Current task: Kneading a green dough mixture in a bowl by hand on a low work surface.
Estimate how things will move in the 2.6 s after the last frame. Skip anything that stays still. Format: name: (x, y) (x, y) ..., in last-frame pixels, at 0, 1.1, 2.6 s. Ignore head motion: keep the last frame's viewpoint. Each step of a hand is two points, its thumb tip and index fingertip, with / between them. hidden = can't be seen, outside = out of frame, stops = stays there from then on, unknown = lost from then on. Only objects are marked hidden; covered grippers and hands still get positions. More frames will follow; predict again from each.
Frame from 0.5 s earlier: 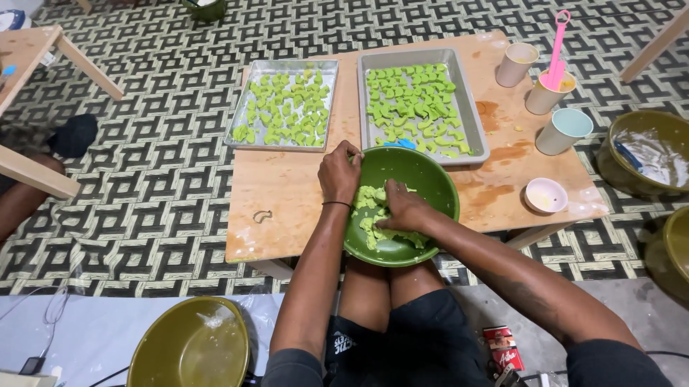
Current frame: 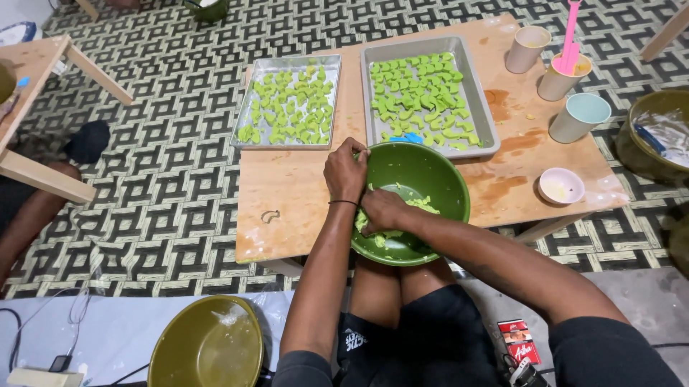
green dough: (390, 218) (413, 199) (415, 201)
right hand: (365, 231)/(371, 212) (408, 171)/(413, 163) (395, 184)/(401, 174)

